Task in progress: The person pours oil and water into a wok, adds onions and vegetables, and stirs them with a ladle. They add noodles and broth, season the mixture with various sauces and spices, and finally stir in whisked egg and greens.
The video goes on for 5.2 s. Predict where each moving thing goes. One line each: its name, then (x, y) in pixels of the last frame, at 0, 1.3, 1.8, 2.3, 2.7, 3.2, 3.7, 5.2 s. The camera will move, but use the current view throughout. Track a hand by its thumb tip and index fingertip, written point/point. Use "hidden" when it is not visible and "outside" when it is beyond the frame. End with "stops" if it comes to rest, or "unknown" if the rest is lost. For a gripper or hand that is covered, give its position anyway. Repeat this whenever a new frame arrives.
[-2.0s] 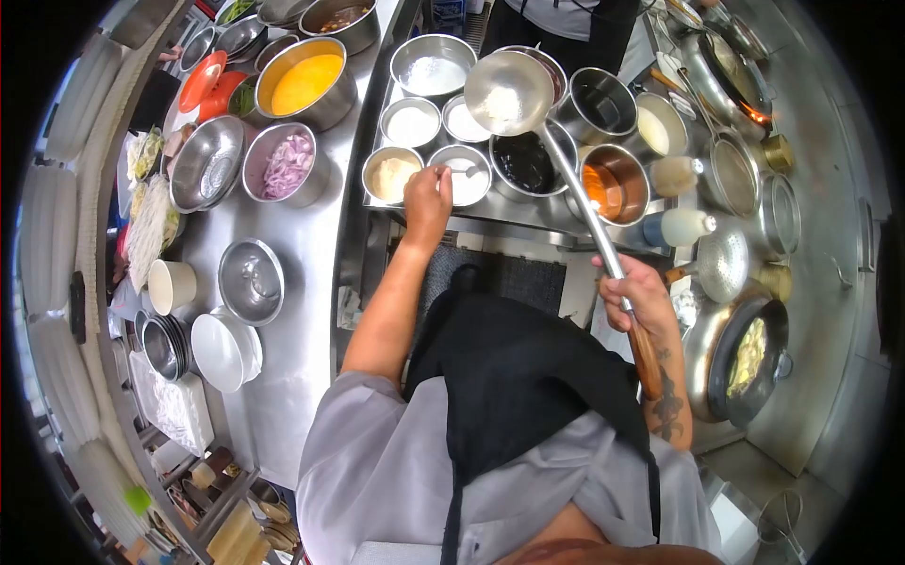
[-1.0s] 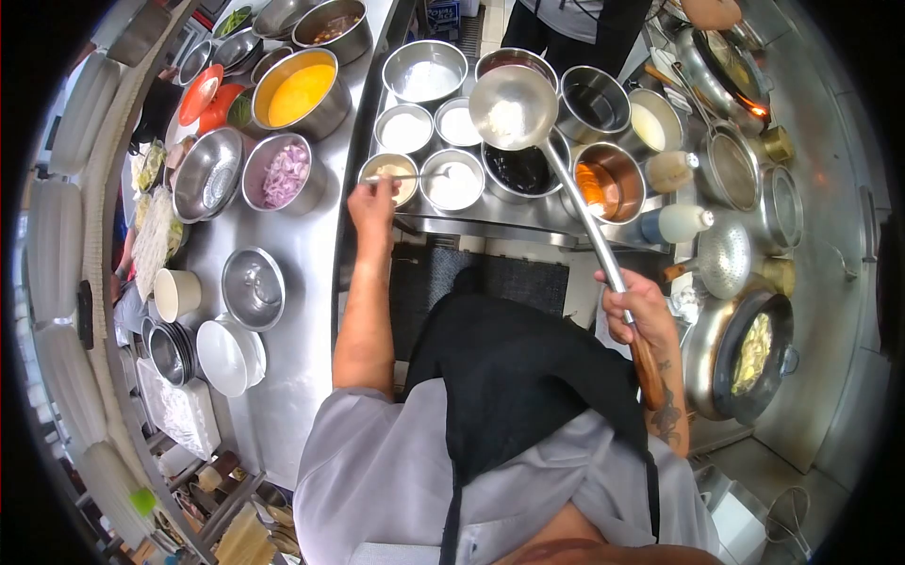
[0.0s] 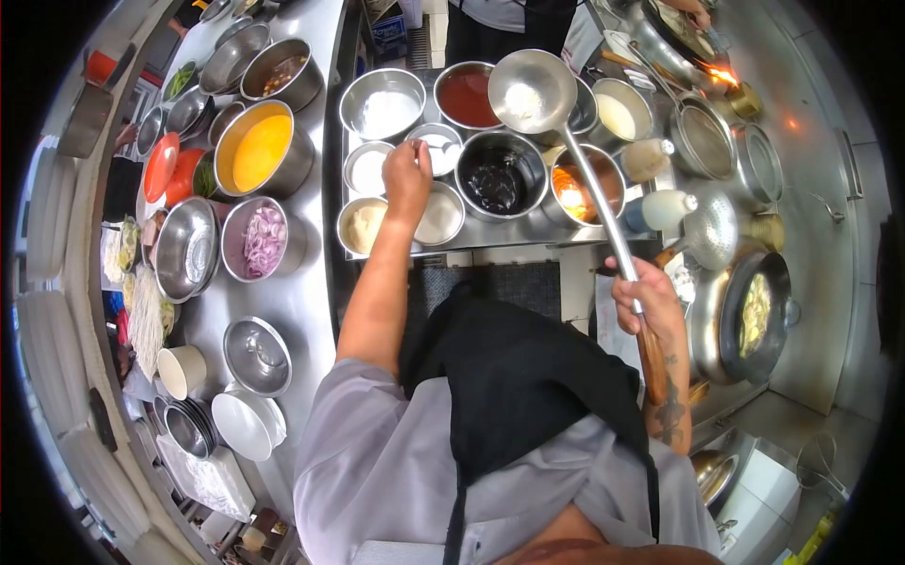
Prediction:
long steel ladle with wooden handle: (585, 172) (538, 191) (763, 280) (765, 360) (764, 378) (760, 375) (769, 379) (768, 383)
small metal seasoning spoon: (437, 147) (380, 113) hidden hidden hidden hidden hidden hidden
left hand: (424, 145)/(422, 147) (366, 112)/(361, 117) (400, 136)/(385, 131) (600, 234)/(599, 208) (643, 347)/(640, 333) (631, 308)/(627, 284) (634, 315)/(627, 302) (676, 348)/(674, 338)
right hand: (624, 285)/(609, 263) (588, 276)/(568, 262) (748, 356)/(741, 331) (743, 389)/(745, 386) (749, 401)/(748, 399) (746, 399)/(743, 395) (754, 400)/(750, 400) (747, 403)/(745, 403)

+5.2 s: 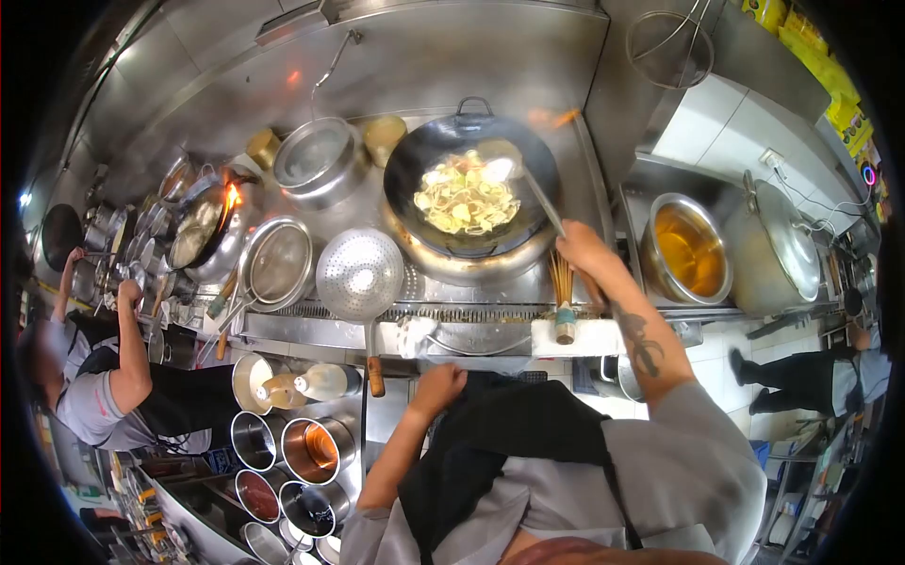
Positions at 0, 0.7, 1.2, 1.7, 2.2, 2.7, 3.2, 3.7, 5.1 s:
long steel ladle with wooden handle: (539, 195) (546, 212) (560, 199) (551, 207) (343, 332) (275, 455) (277, 458) (255, 458) (278, 372)
left hand: (465, 376)/(457, 370) (498, 253)/(490, 257) (497, 254)/(489, 257) (494, 253)/(486, 253) (431, 420)/(431, 424) (382, 514)/(379, 511) (428, 533)/(430, 530) (432, 522)/(430, 521) (427, 504)/(428, 505)
right hand: (562, 239)/(563, 238) (559, 273)/(568, 256) (587, 271)/(585, 258) (575, 267)/(578, 247) (450, 383)/(428, 371) (315, 462)/(305, 456) (309, 466)/(309, 461) (291, 466)/(288, 463) (326, 387)/(314, 390)

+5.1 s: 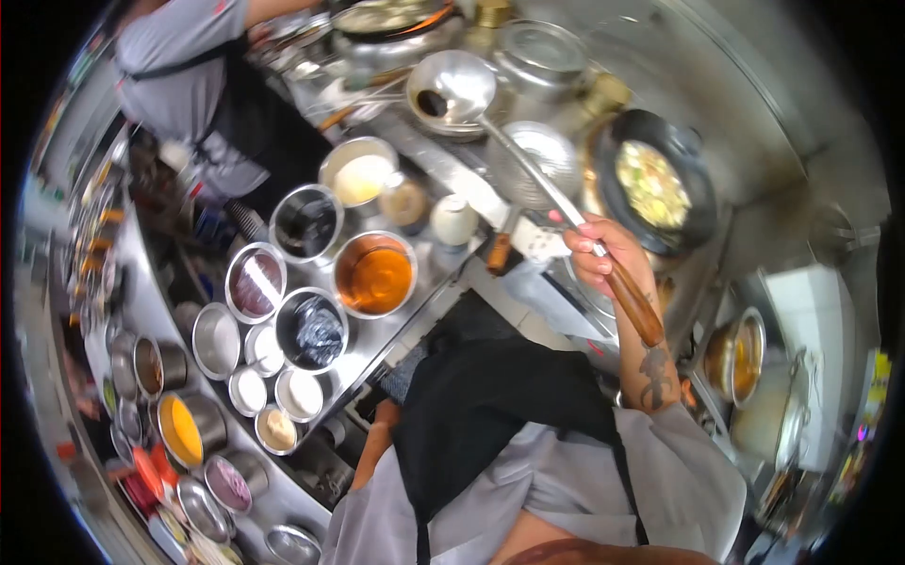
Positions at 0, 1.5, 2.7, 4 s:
long steel ladle with wooden handle: (536, 172) (684, 224) (692, 238) (695, 234)
left hand: (401, 402)/(399, 403) (542, 345)/(531, 339) (537, 343)/(529, 335) (570, 335)/(557, 331)
right hand: (588, 226)/(559, 218) (677, 251)/(675, 251) (687, 269)/(685, 269) (690, 285)/(695, 272)

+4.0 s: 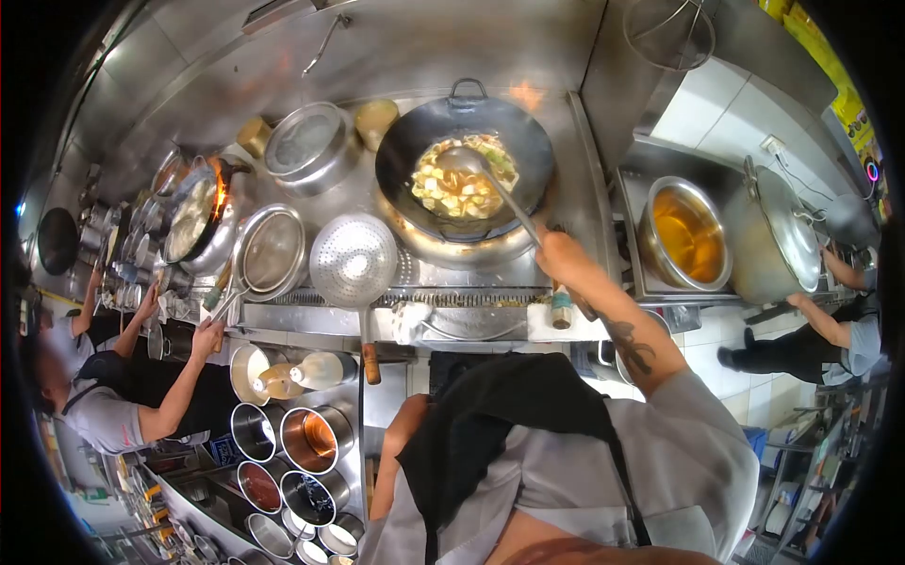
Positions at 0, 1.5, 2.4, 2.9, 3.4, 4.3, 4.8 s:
long steel ladle with wooden handle: (508, 199) (527, 185) (528, 211) (535, 187) (542, 190) (547, 187) (552, 185)
left hand: (437, 410)/(432, 408) (491, 236)/(484, 240) stops
right hand: (542, 252)/(540, 232) (541, 223)/(544, 210) (547, 274)/(554, 257) (560, 264)/(567, 246) (566, 268)/(573, 250) (582, 268)/(584, 244) (584, 265)/(580, 247)

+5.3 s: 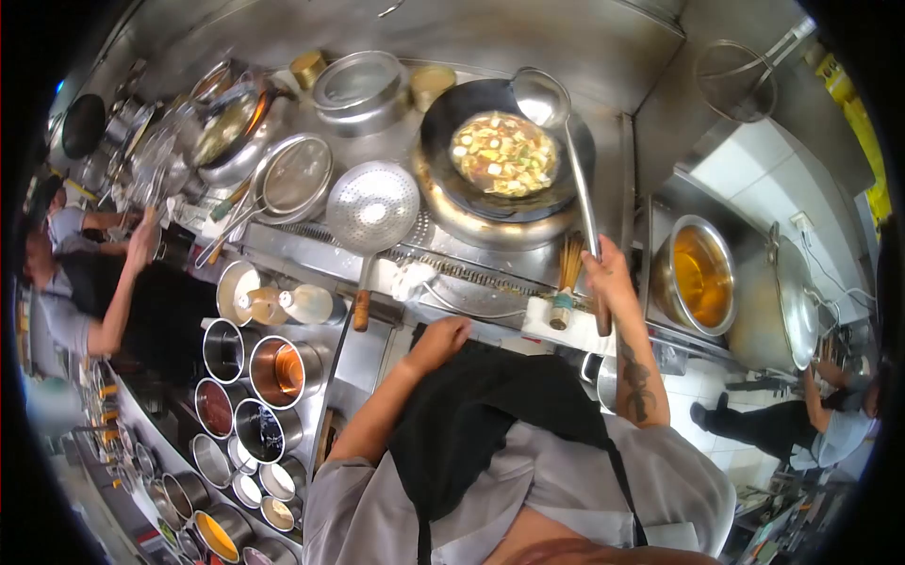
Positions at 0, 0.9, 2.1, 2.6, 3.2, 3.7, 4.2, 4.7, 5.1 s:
long steel ladle with wooden handle: (578, 177) (541, 179) (498, 187) (456, 188) (460, 176) (494, 174) (509, 171) (559, 193) (543, 175)
left hand: (470, 332)/(469, 324) (415, 458)/(413, 460) (408, 469)/(400, 468) (351, 419)/(349, 408) (252, 321)/(244, 318) (264, 316)/(256, 316) (270, 309)/(263, 311) (262, 333)/(257, 327) (345, 357)/(338, 341)
right hand: (585, 255)/(591, 238) (556, 239)/(556, 229) (525, 247)/(517, 234) (493, 254)/(485, 241) (485, 252)/(481, 238) (513, 249)/(509, 233) (520, 250)/(519, 231) (564, 272)/(578, 251) (550, 227)/(551, 224)

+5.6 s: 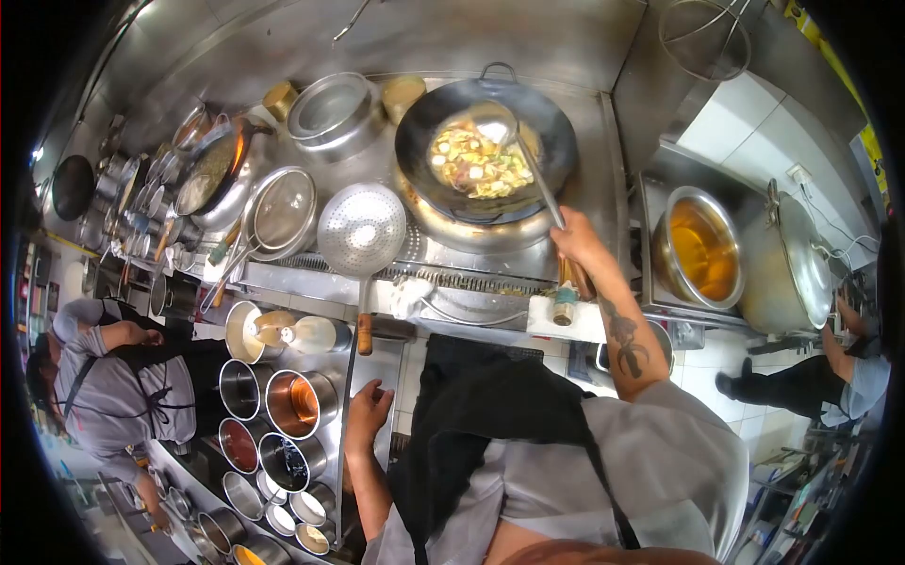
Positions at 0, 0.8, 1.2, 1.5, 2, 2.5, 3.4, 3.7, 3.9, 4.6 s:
long steel ladle with wooden handle: (537, 178) (539, 177) (534, 169) (532, 159) (523, 166) (527, 165) (524, 174) (518, 169) (513, 169) (529, 174)
left hand: (391, 393)/(381, 382) (373, 360)/(365, 347) (362, 360)/(356, 347) (360, 362)/(353, 349) (364, 363)/(357, 353) (370, 358)/(365, 347) (384, 361)/(376, 346) stops
right hand: (554, 229)/(554, 224) (545, 209)/(547, 215) (541, 204)/(543, 209) (534, 188)/(537, 195) (527, 190)/(529, 195) (537, 194)/(537, 198) (533, 200)/(538, 207) (522, 194)/(527, 200) (521, 193)/(524, 198) (544, 199)/(540, 201)

